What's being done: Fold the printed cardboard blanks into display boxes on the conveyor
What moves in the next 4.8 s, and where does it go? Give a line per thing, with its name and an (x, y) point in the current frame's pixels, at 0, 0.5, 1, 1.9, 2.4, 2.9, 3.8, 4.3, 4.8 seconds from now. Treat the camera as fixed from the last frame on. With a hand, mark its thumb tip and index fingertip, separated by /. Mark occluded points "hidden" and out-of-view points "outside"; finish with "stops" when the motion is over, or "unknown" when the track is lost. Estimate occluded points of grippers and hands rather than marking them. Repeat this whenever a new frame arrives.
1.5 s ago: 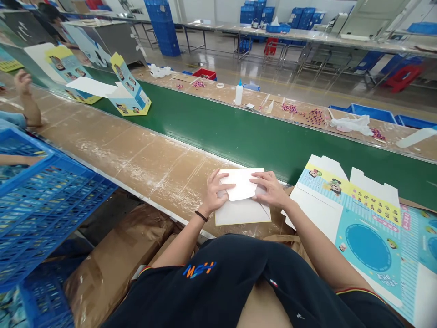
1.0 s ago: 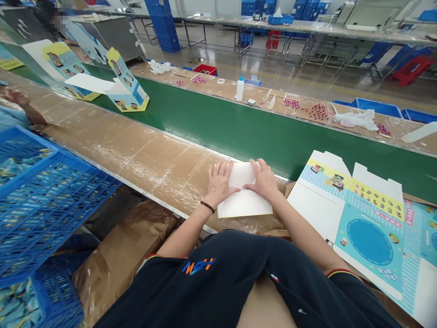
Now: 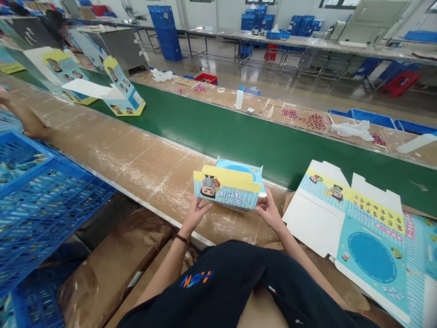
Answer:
blue and yellow printed display box: (229, 184) (233, 188) (228, 177) (253, 141) stops
blue and yellow printed display box: (355, 230) (355, 230) (355, 230) (355, 230) (355, 230) (351, 228) (347, 227) (336, 223) (316, 217)
left hand: (213, 202)/(208, 191) (205, 197)/(196, 199) (193, 171)/(190, 170) (226, 245)/(223, 252) (217, 199)/(225, 205) (247, 234)/(248, 234) (269, 233)/(265, 230) (293, 191)/(288, 188) (273, 197)/(267, 192)
right hand: (251, 206)/(254, 186) (258, 169)/(262, 172) unknown

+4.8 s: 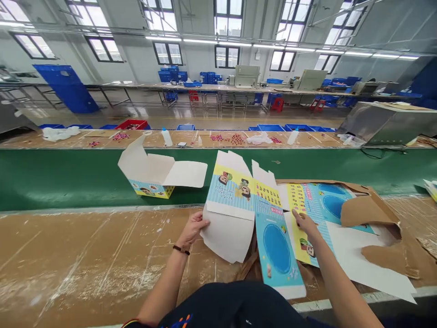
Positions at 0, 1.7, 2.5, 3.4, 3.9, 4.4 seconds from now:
blue and yellow printed display box: (253, 219) (115, 241) (102, 274) (146, 291) (144, 246) (162, 262)
left hand: (211, 220)/(210, 217) (49, 242)/(60, 203) (70, 254)/(78, 211) (104, 297)/(137, 241) (79, 253)/(97, 197) (115, 234)/(110, 211)

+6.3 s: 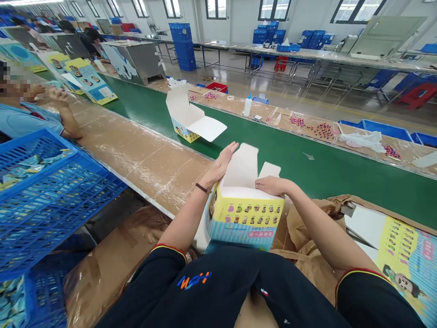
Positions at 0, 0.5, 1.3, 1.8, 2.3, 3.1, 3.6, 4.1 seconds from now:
blue and yellow printed display box: (246, 205) (243, 209) (246, 215) (245, 221) (243, 222) (241, 171) (237, 173) (228, 180)
left hand: (232, 151)/(239, 144) (234, 179)/(232, 176) (225, 187)/(225, 176) (226, 188)/(225, 190) (232, 209)/(235, 190) (205, 139)/(208, 116) (207, 189)/(208, 183) (212, 209)/(213, 202)
right hand: (255, 187)/(255, 194) (252, 203)/(255, 208) (259, 195)/(256, 175) (253, 195)/(249, 195) (246, 208)/(243, 188) (306, 146)/(285, 124) (274, 197)/(264, 200) (253, 201)/(250, 192)

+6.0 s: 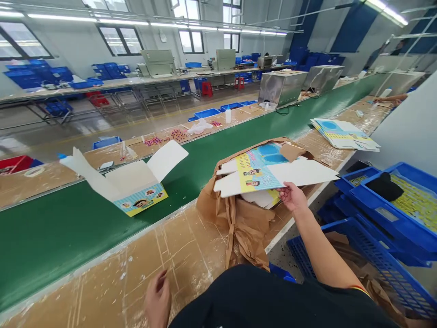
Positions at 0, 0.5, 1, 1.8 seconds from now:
blue and yellow printed display box: (270, 171) (253, 199) stops
left hand: (174, 268)/(179, 265) (224, 223)/(221, 226) (225, 232)/(224, 227) (215, 235)/(215, 228)
right hand: (279, 186)/(280, 186) (230, 236)/(232, 240) (248, 168)/(253, 170) (249, 162)/(255, 163)

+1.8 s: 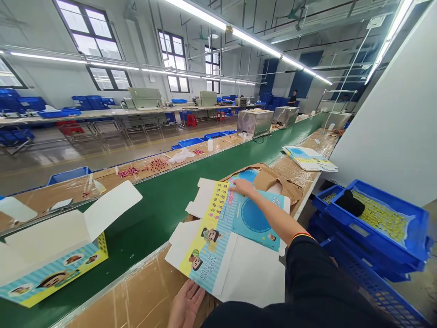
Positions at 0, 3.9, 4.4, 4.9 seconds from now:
blue and yellow printed display box: (232, 232) (74, 327) outside outside
left hand: (194, 282)/(194, 272) outside outside outside

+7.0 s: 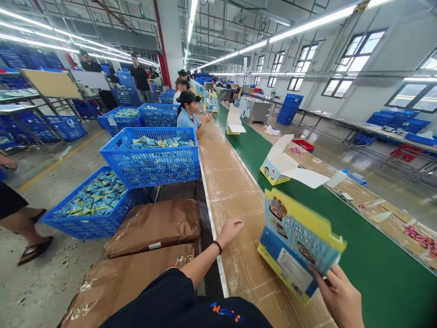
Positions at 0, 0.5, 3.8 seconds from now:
blue and yellow printed display box: (297, 244) (367, 240) (332, 222)
left hand: (246, 224)/(248, 227) (242, 272)/(242, 251) (261, 204)/(269, 184)
right hand: (314, 266)/(314, 274) (349, 253)/(358, 261) unknown

